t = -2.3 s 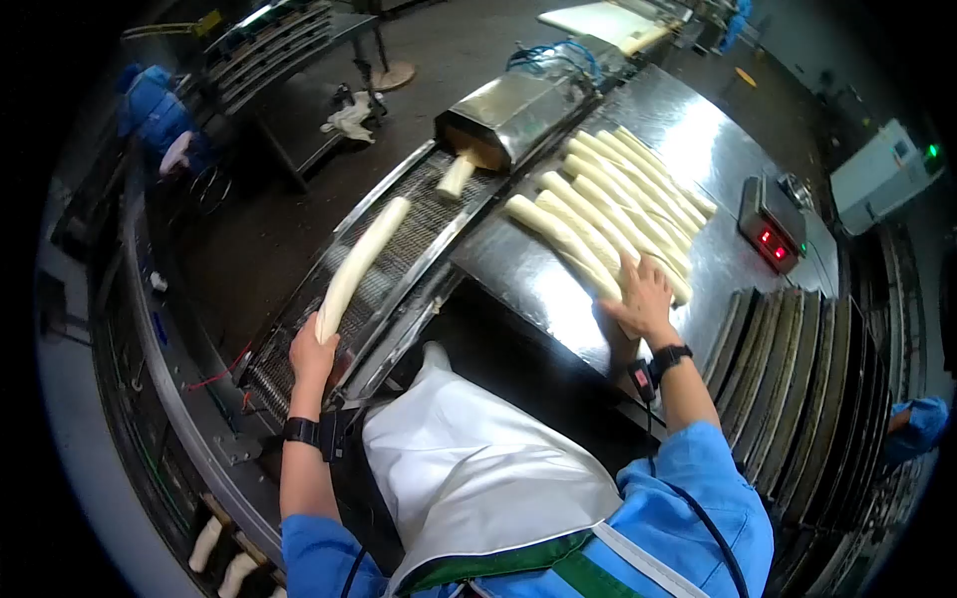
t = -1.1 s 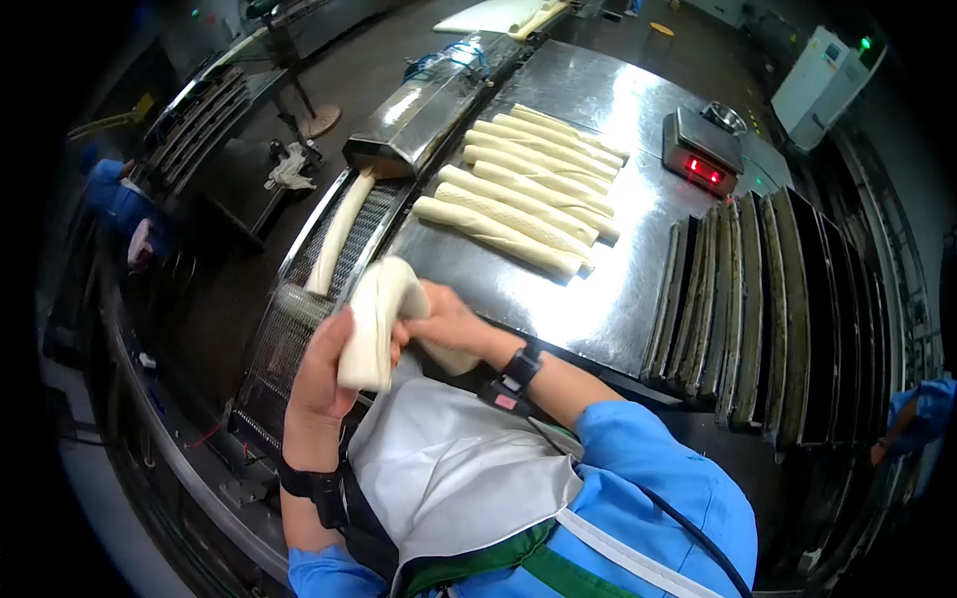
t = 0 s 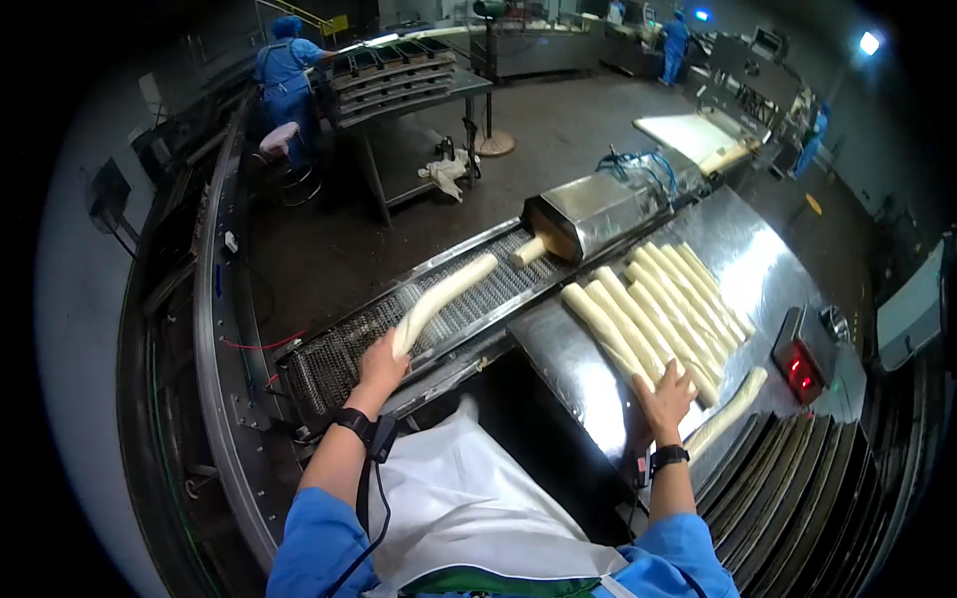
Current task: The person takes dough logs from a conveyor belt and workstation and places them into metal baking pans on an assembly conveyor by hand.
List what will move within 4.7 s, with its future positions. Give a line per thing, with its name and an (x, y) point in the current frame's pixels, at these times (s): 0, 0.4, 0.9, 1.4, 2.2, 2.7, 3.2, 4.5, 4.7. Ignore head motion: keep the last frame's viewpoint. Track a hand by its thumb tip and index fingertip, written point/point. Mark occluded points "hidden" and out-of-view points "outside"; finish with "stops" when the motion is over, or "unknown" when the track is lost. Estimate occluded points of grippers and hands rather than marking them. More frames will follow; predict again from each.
pale dough log: (440, 296) (419, 312) (373, 342) (348, 357) (137, 367) (158, 430) (158, 430) (221, 559) (235, 573)
bunch of three dough logs: (628, 329) (628, 329) (628, 329) (611, 326) (591, 338) (163, 363) (168, 508) stops
pale dough log: hidden hidden hidden hidden (495, 273) (495, 273) (495, 273) (495, 273) (435, 306)
left hand: (405, 357)/(392, 330) (396, 369)/(382, 346) (367, 388)/(351, 369) (342, 403)/(327, 383) (145, 348)/(156, 342) (214, 460)/(201, 451) (233, 514)/(217, 509) (212, 535)/(199, 551) (222, 552)/(211, 568)
right hand: (636, 380)/(674, 361) (632, 403)/(666, 375) (627, 386)/(666, 350) (608, 398)/(622, 358) (581, 391)/(592, 384) (267, 212)/(291, 212) (181, 328)/(174, 322) (319, 363)/(298, 328) (406, 353)/(387, 322)

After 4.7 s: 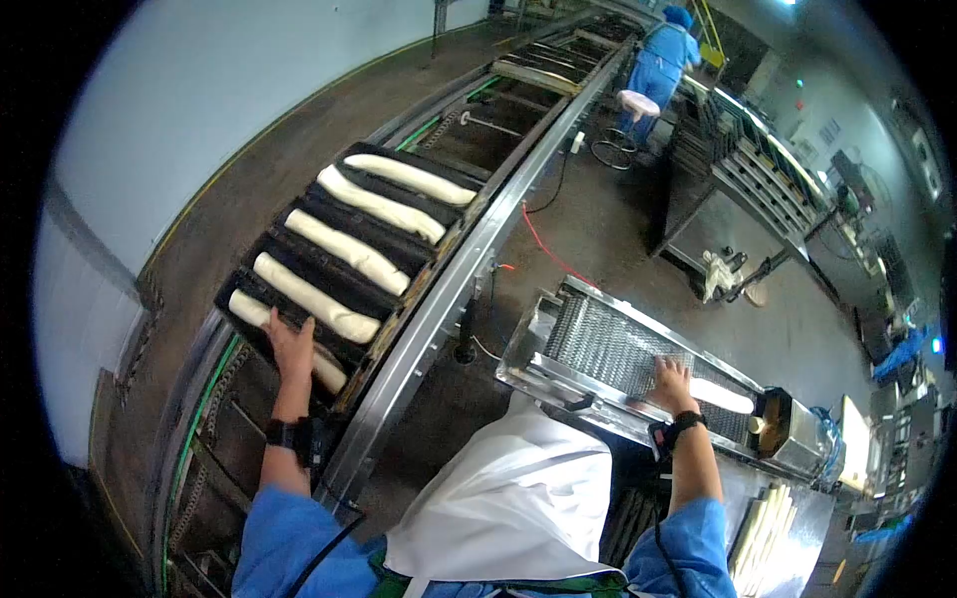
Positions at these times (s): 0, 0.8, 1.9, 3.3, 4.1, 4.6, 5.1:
pale dough log: (287, 339) (224, 393) (224, 393) hidden hidden hidden hidden
bunch of three dough logs: (348, 251) (283, 304) (245, 451) hidden hidden hidden hidden
pale dough log: (710, 393) (723, 517) (745, 554) stops
pale dough log: hidden (740, 417) (728, 413) (745, 535) stops
pale dough log: hidden hidden hidden (753, 417) (742, 405) (739, 402) (730, 524)
left hand: (306, 317)/(269, 306) (339, 245)/(332, 252) (435, 323)/(443, 286) (467, 330)/(478, 306) stops
right hand: (646, 390)/(657, 358) (701, 562)/(708, 563) (694, 418)/(703, 406) (711, 491)/(733, 489) (701, 411)/(723, 392) (695, 403)/(704, 387) (705, 573)/(708, 571)

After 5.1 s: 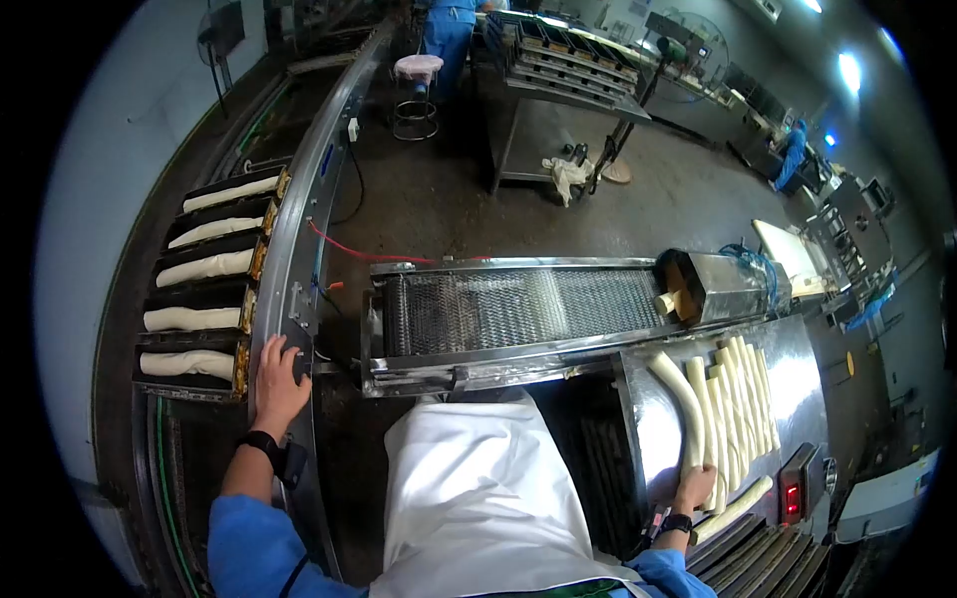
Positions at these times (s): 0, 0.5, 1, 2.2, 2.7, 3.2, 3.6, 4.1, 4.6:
pale dough log: (665, 303) (665, 303) (637, 301) (672, 416) stops
pale dough log: hidden hidden hidden hidden (642, 308) (642, 308) (642, 308) (642, 308) (619, 305)
left hand: (301, 378)/(294, 352) (302, 378)/(295, 354) (302, 379)/(295, 355) (306, 378)/(299, 353) (305, 381)/(299, 355) (307, 381)/(300, 357) (305, 380)/(299, 356) (436, 340)/(433, 314) (547, 330)/(538, 300)
right hand: (696, 465)/(700, 460) (671, 423)/(687, 402) (608, 340)/(616, 308) (694, 467)/(694, 471) (682, 481)/(720, 482) (677, 475)/(716, 461) (671, 469)/(710, 451) (666, 471)/(701, 445) (664, 477)/(686, 450)

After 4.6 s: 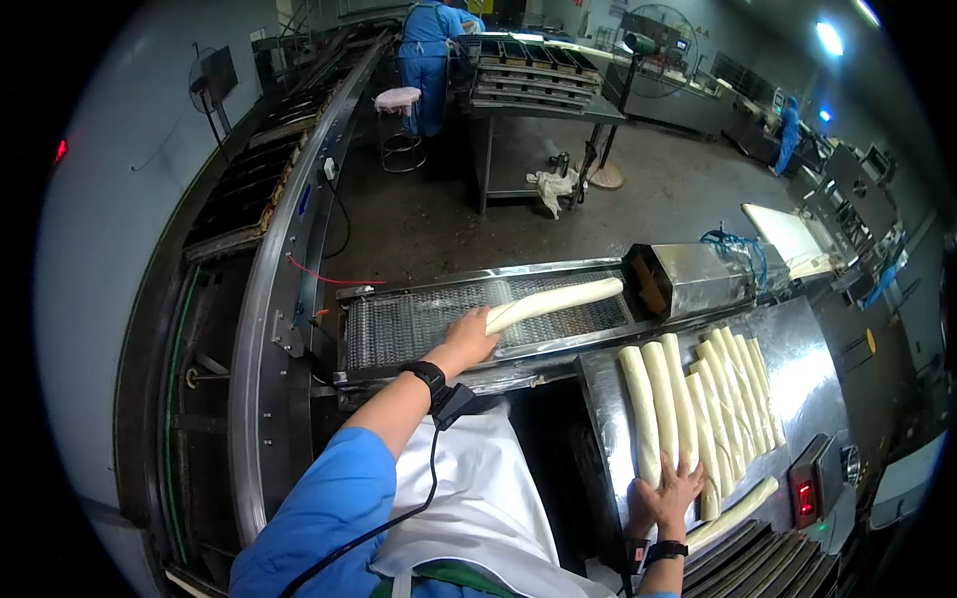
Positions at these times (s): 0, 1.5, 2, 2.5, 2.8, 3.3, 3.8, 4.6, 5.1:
pale dough log: (683, 402) (655, 386) (160, 299) (130, 339) (130, 339) (130, 339) (162, 413) (113, 385) (169, 381)
pale dough log: (665, 407) (639, 389) (157, 318) (130, 357) stops
pale dough log: (644, 414) (619, 395) (251, 303) (205, 354) (186, 381) (174, 418) (143, 462) stops
pale dough log: (550, 300) (145, 350) (141, 388) (157, 407) (142, 500) stops
pale dough log: hidden (568, 307) (568, 307) (535, 307) (514, 307) (370, 277) (139, 350) (139, 350) (162, 338)
left hand: (497, 336)/(487, 307) (194, 283)/(206, 286) (195, 343)/(192, 344) (188, 376)/(183, 390) (176, 371)/(161, 369) (170, 397)/(162, 399) (197, 388)/(175, 400) (121, 393)/(126, 383) (166, 331)/(157, 348)
right hand: (638, 485)/(663, 454) (629, 444)/(639, 433) (306, 168)/(327, 170) (333, 277)/(330, 258) (473, 351)/(470, 316) (386, 245)/(393, 232) (181, 272)/(192, 241) (287, 283)/(285, 284) (410, 256)/(411, 238)

